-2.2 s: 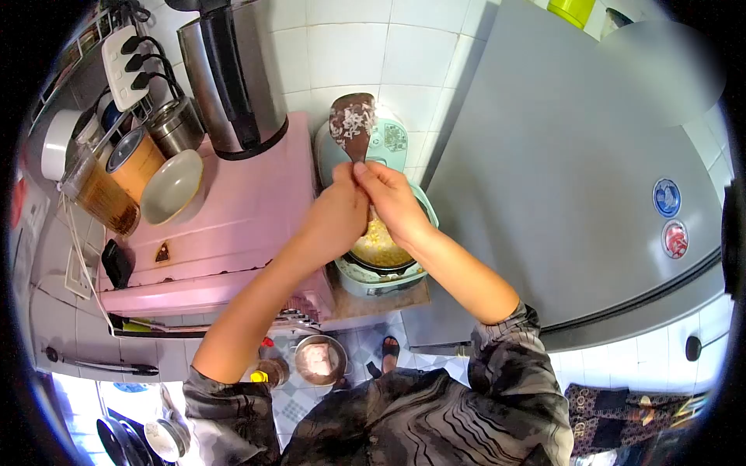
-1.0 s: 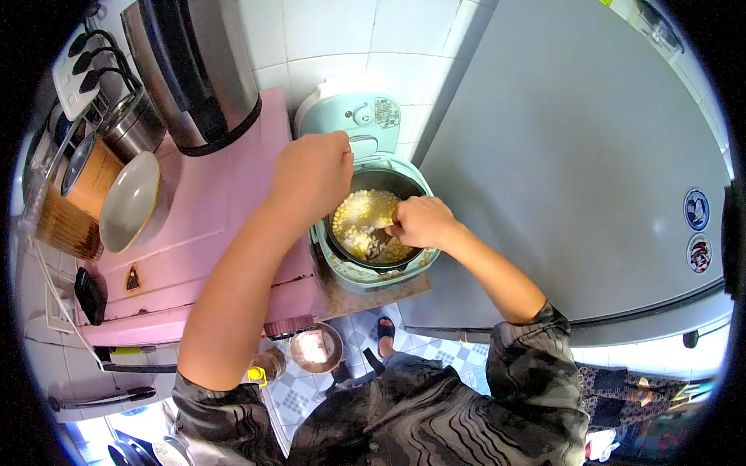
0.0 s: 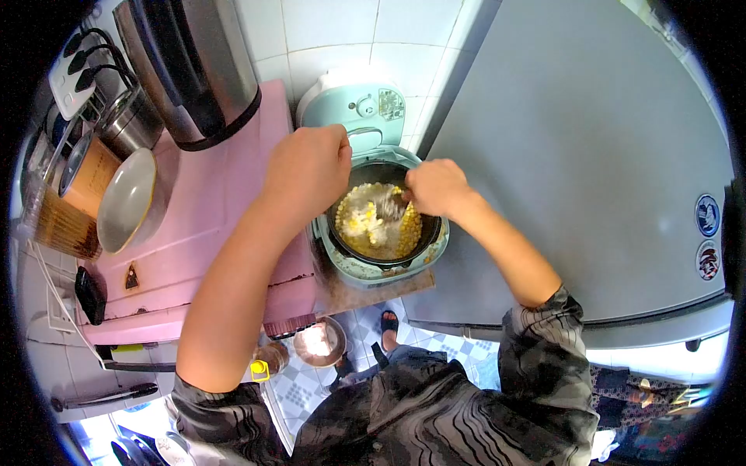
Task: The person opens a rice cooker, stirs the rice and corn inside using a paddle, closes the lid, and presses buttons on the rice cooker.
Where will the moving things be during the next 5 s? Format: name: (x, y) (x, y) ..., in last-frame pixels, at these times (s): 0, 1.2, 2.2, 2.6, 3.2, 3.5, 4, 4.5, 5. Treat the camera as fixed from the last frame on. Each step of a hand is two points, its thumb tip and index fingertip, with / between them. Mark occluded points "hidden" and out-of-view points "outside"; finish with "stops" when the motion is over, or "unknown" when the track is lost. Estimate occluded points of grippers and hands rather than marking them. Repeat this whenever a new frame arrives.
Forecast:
brown wooden rice paddle: (395, 204) (406, 195) (387, 223) (400, 202) (382, 206) (377, 215) (414, 195) (406, 192) (410, 218)
left hand: (345, 150)/(336, 150) (347, 150)/(339, 156) (341, 134)/(335, 130) (332, 141)/(332, 141) (343, 144)/(342, 141) (341, 146)/(341, 141) stops
right hand: (413, 198)/(421, 192) (426, 194)/(433, 194) (400, 224)/(406, 218) (423, 198)/(433, 199) (398, 203)/(397, 192) (385, 219)/(400, 222) (431, 198)/(439, 199) (434, 194)/(440, 198) (428, 209)/(430, 203)

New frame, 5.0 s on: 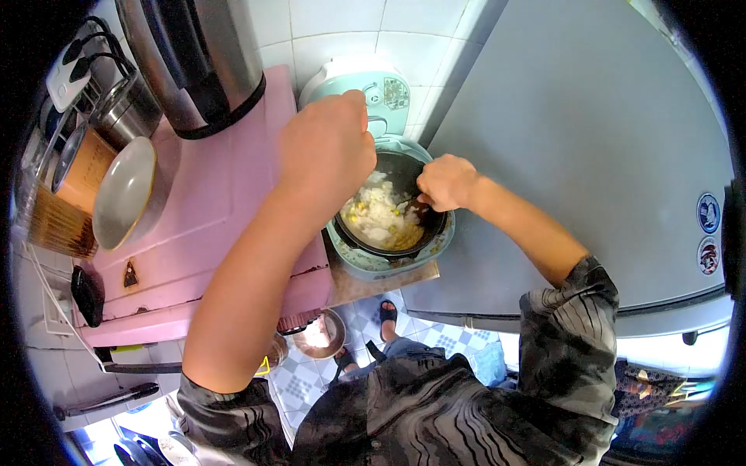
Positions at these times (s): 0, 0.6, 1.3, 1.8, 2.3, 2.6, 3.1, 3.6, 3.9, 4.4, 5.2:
brown wooden rice paddle: (417, 207) (403, 217) (411, 183) (399, 202) (412, 205) (424, 194) (410, 177) (388, 204) (390, 208) (407, 207) (429, 216)
right hand: (436, 199)/(437, 193) (410, 211)/(432, 222) (432, 195)/(431, 190) (408, 199)/(416, 197) (422, 202)/(430, 216) (442, 202)/(447, 207) (430, 185)/(428, 179) (400, 198)/(407, 198) (399, 206)/(411, 217) (445, 243)/(436, 220) (457, 247)/(452, 227)

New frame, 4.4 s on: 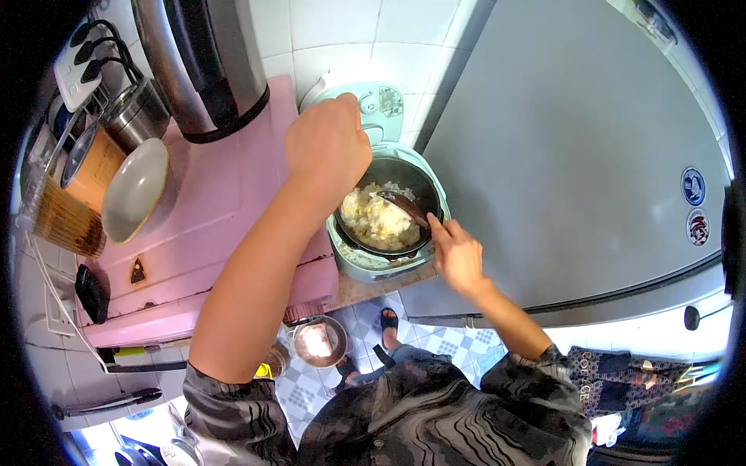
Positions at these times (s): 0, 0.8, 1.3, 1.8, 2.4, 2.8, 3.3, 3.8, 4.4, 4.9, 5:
brown wooden rice paddle: (404, 206) (426, 215) (429, 194) (435, 232) (452, 210) (412, 189) (380, 192) (392, 196) (418, 198) (417, 221) (428, 227)
right hand: (441, 239)/(433, 218) (453, 243)/(447, 224) (451, 227)/(448, 208) (472, 270)/(461, 245) (485, 244)/(478, 220) (446, 207)/(439, 195) (398, 180)/(401, 180) (409, 190)/(417, 202) (449, 211)/(455, 211) (455, 254)/(446, 235) (468, 264)/(454, 236)

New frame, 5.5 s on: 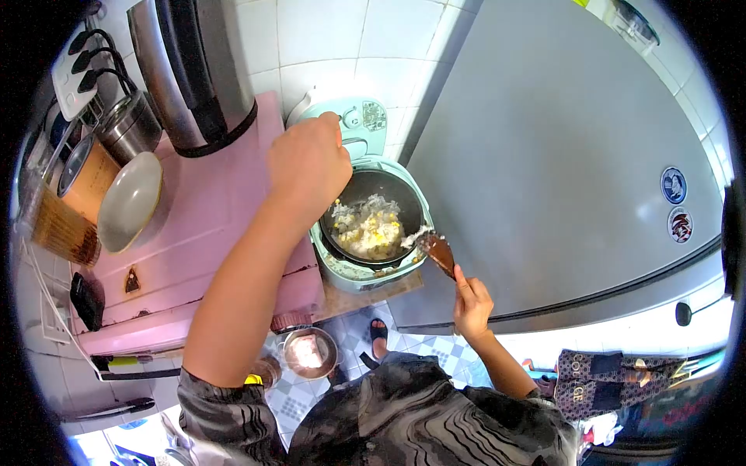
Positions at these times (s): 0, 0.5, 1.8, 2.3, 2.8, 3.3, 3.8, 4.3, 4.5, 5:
brown wooden rice paddle: (437, 252) (424, 225) (334, 67) (346, 60) (334, 40) (352, 49) (362, 54) (362, 60) (330, 49) (108, 222)
mint green rice cooker lid: (351, 128) (351, 128) (346, 127) (371, 109) (388, 185) (377, 222) (378, 219) (370, 214) stops
left hand: (331, 149)/(327, 146) (330, 146)/(327, 143) (340, 107)/(334, 120) (344, 105)/(332, 121) (339, 93)/(327, 102) (354, 106)/(342, 115) (362, 103)/(349, 112) (352, 110)/(332, 116) (314, 105)/(289, 97) (105, 271)/(92, 269)
right hand: (460, 290)/(457, 267) (454, 256)/(449, 241) (323, 159)/(359, 137) (364, 133)/(382, 104) (369, 157)/(402, 149) (348, 192)/(390, 187) (356, 196)/(386, 185) (359, 214)/(367, 191) (358, 215)/(370, 192) (438, 215)/(438, 214)

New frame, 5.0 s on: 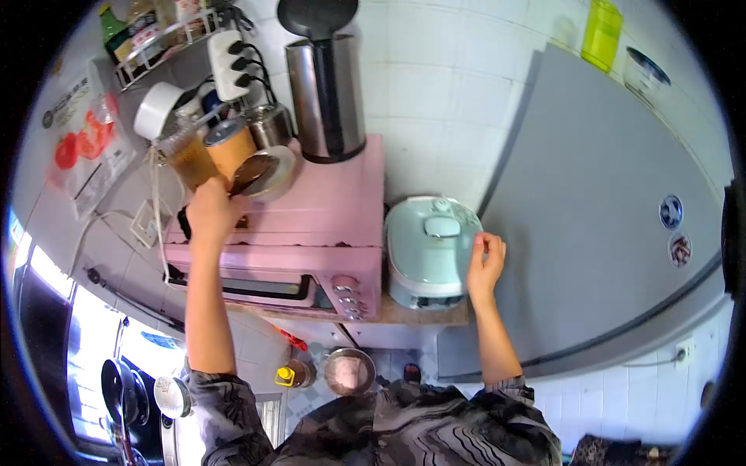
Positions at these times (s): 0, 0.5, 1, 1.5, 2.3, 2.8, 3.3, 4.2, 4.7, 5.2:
brown wooden rice paddle: (249, 174) (258, 184) (240, 190) stops
left hand: (238, 197)/(227, 193) (244, 164)/(237, 163) (220, 67)/(212, 66) (220, 72)/(203, 67) (325, 225)/(319, 197) (322, 224)/(320, 204) (269, 378)/(244, 366) outside outside outside
right hand: (476, 240)/(478, 241) (446, 310)/(449, 308) (469, 296)/(471, 296) (467, 316)/(471, 312) (426, 328)/(433, 318) (426, 327)/(429, 323) (370, 372)/(373, 373) (450, 223)/(460, 209) (404, 318)/(400, 305) outside

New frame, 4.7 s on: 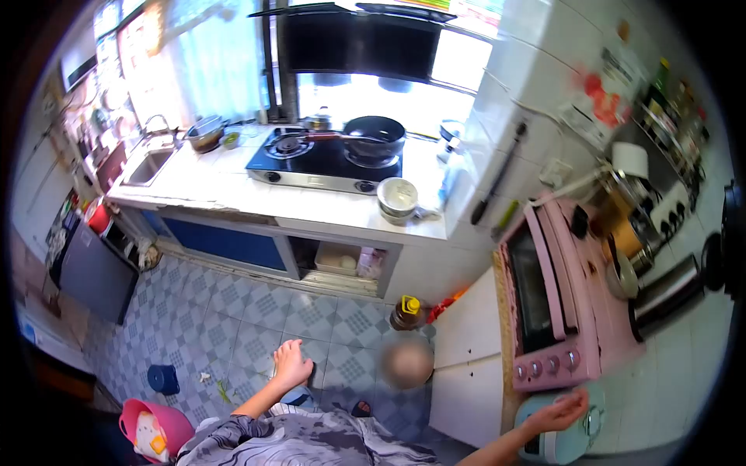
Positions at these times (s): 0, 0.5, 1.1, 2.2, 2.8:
left hand: (308, 361)/(298, 342) (200, 335)/(194, 325) (141, 295)/(140, 295) (122, 246)/(124, 243) (196, 269)/(202, 265)
right hand: (578, 397)/(581, 392) (234, 312)/(238, 302) (167, 266)/(170, 261) (133, 239)/(138, 239) (205, 343)/(216, 350)

